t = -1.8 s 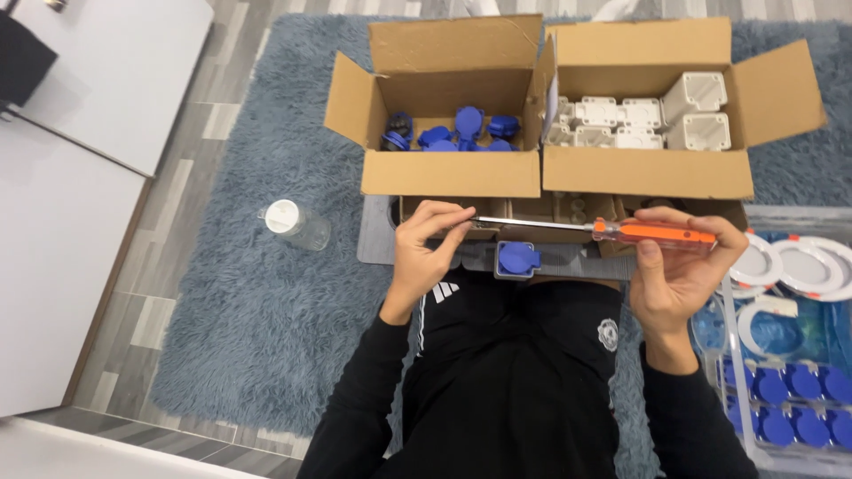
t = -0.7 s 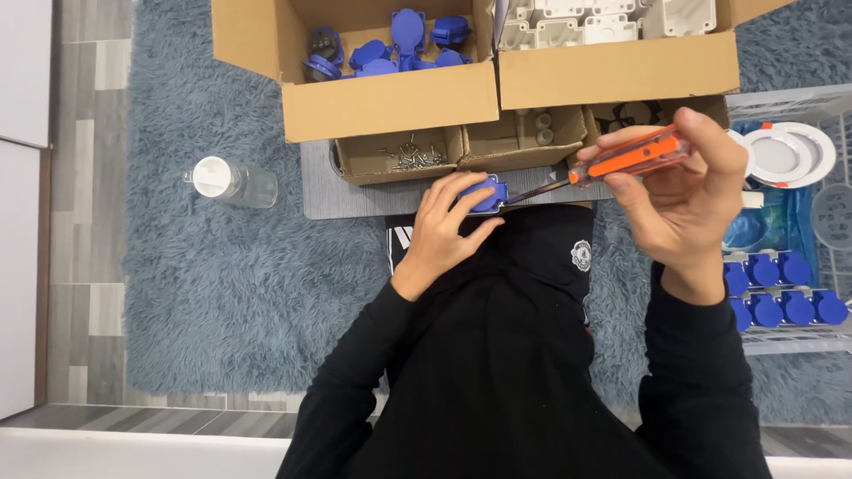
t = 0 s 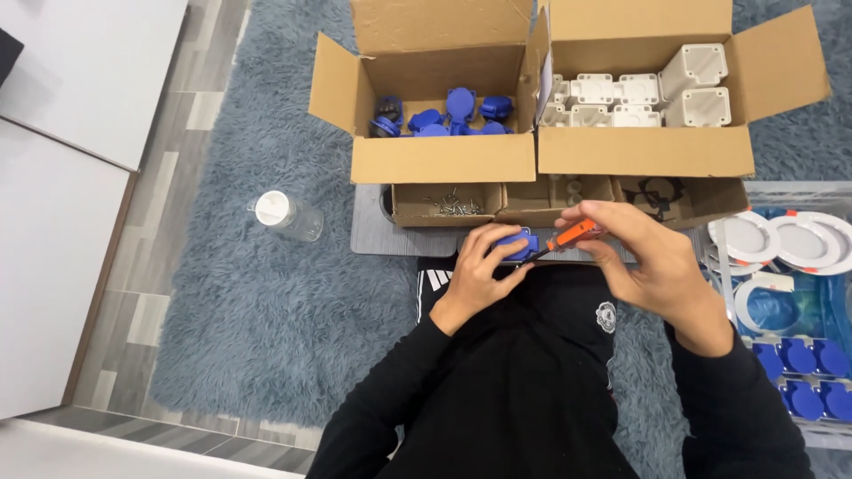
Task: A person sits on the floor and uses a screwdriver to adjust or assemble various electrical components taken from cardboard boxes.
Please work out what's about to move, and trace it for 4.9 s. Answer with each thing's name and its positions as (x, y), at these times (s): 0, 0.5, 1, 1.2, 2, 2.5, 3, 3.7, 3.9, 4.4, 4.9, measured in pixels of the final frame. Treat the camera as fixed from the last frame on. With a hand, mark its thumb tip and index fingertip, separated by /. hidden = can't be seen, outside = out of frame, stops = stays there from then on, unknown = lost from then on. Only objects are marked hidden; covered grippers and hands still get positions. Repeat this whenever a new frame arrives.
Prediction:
orange-handled screwdriver: (562, 239) (594, 225) (593, 232) (591, 233) (615, 217) (577, 220) (574, 218) (583, 214) (577, 218) (579, 207) (571, 225)
right hand: (585, 247)/(585, 202) (612, 233)/(640, 189) (614, 238)/(643, 196) (606, 240)/(631, 197) (628, 217)/(676, 172) (590, 232)/(603, 173) (564, 225)/(573, 166) (551, 198)/(587, 156) (592, 234)/(571, 154) (549, 204)/(575, 154) (591, 247)/(560, 173)

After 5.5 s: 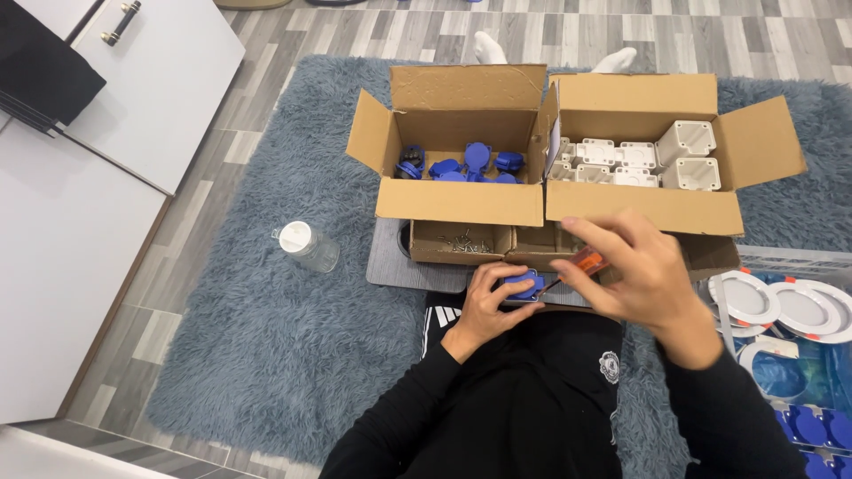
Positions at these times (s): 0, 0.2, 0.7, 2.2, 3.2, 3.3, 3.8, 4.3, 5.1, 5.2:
orange-handled screwdriver: (580, 265) (578, 270) (577, 262) (582, 277) (537, 250) (530, 252) (535, 256) (595, 282) (620, 318) (620, 319)
small metal screw: hidden hidden hidden hidden hidden hidden hidden (484, 245) (484, 299) (486, 300)
left hand: (539, 304)/(532, 283) (539, 303)/(532, 282) (541, 301)/(533, 283) (540, 308)/(533, 289) (543, 312)/(539, 293) (544, 312)/(539, 292) (528, 321)/(521, 299) (475, 294)/(462, 269) (490, 307)/(494, 295) (491, 308)/(496, 298)
right hand: (563, 263)/(570, 220) (594, 291)/(568, 217) (549, 259)/(572, 217) (578, 289)/(601, 236) (536, 254)/(561, 244) (528, 255)/(550, 245) (535, 260)/(559, 248) (622, 295)/(660, 289) (660, 328)/(693, 310) (660, 329)/(694, 311)

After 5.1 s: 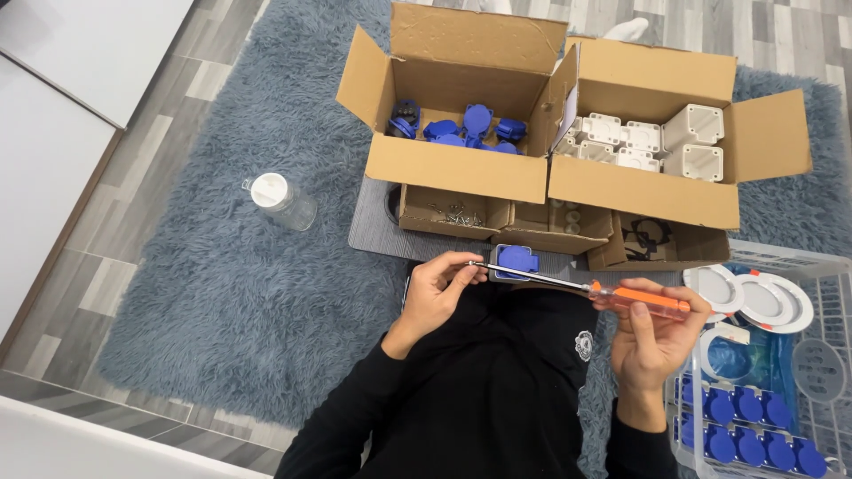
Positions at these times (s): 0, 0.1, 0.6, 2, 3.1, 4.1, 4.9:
orange-handled screwdriver: (602, 293) (602, 293) (601, 297) (461, 242) (515, 227) (521, 233) (522, 247)
small metal screw: (470, 263) (471, 264) (476, 271) (498, 297) hidden hidden hidden
left hand: (475, 272)/(481, 260) (476, 273)/(482, 263) (474, 277)/(482, 270) (475, 265)/(427, 197) (529, 236)/(529, 208) (536, 247)/(546, 212) (540, 267)/(553, 227)
right hand: (640, 305)/(674, 291) (639, 306)/(675, 292) (635, 311)/(673, 297) (515, 286)/(539, 258) (505, 281)/(533, 252) stops

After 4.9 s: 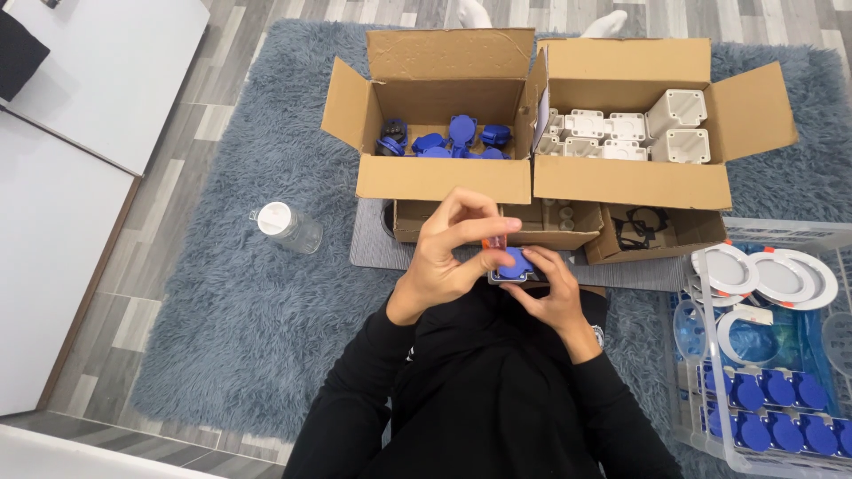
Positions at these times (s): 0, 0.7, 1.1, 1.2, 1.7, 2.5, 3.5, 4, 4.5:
orange-handled screwdriver: (494, 243) (505, 246) (505, 246) (506, 247) (504, 248) (509, 253) (509, 250) (508, 254) (511, 245)
left hand: (513, 261)/(520, 221) (509, 249)/(531, 222) (503, 241)/(530, 216) (506, 250)/(530, 218) (519, 260)/(529, 219) (526, 263)/(534, 224) (511, 249)/(535, 223) (527, 265)/(534, 228) (517, 260)/(531, 219)

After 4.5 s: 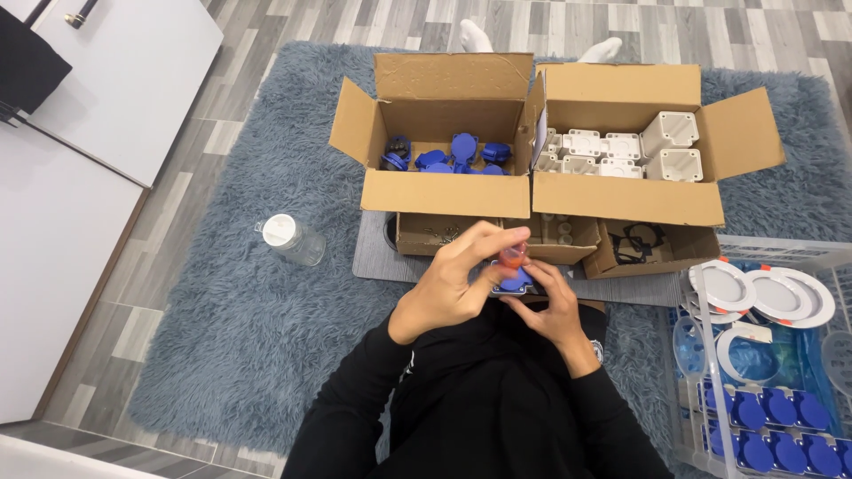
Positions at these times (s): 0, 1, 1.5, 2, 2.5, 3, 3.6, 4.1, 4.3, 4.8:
orange-handled screwdriver: (511, 255) (432, 237) (446, 228) (438, 239) (409, 245) (407, 247) (390, 243) (386, 244) (391, 252) (428, 272)
small metal screw: hidden hidden hidden hidden (473, 224) (474, 226) (459, 220) (482, 253) (491, 265) (512, 292)
left hand: (517, 270)/(530, 230) (444, 241)/(407, 214) (458, 231)/(440, 210) (450, 241)/(427, 224) (409, 253)/(352, 244) (408, 257)/(343, 249) (389, 253)/(325, 246) (386, 251)/(315, 242) (390, 259)/(317, 241) (418, 272)/(360, 239)
right hand: (501, 294)/(522, 263) (504, 294)/(524, 263) (504, 294)/(524, 262) (503, 294)/(523, 263) (500, 259)/(508, 234) (473, 227)/(465, 214) (467, 231)/(458, 219) (480, 244)/(484, 243) (495, 280)/(496, 272) (519, 298)/(516, 288)

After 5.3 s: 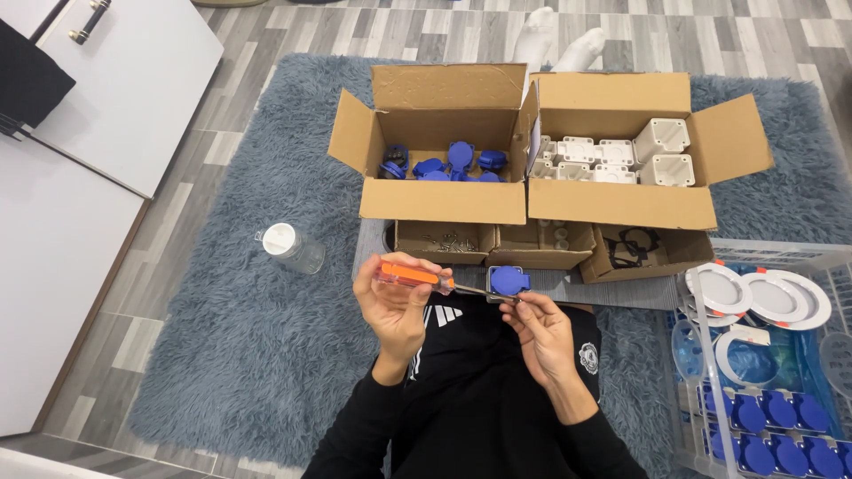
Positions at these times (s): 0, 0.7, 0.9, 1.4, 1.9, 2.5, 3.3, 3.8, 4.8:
orange-handled screwdriver: (437, 281) (435, 283) (433, 281) (424, 252) (444, 239) (484, 244) (494, 242) (497, 245) (498, 252)
small metal screw: (515, 301) (514, 305) (511, 303) (482, 268) (485, 271) hidden hidden hidden hidden
left hand: (430, 280)/(375, 247) (431, 285)/(376, 248) (424, 285)/(365, 247) (431, 255)/(375, 220) (456, 245)/(412, 205) (508, 259)/(489, 204) (495, 232)/(512, 202) (505, 241)/(512, 207) (500, 242)/(522, 220)
right hand: (522, 304)/(520, 295) (520, 308)/(519, 300) (509, 310)/(513, 291) (490, 296)/(489, 293) (491, 301)/(499, 305) stops

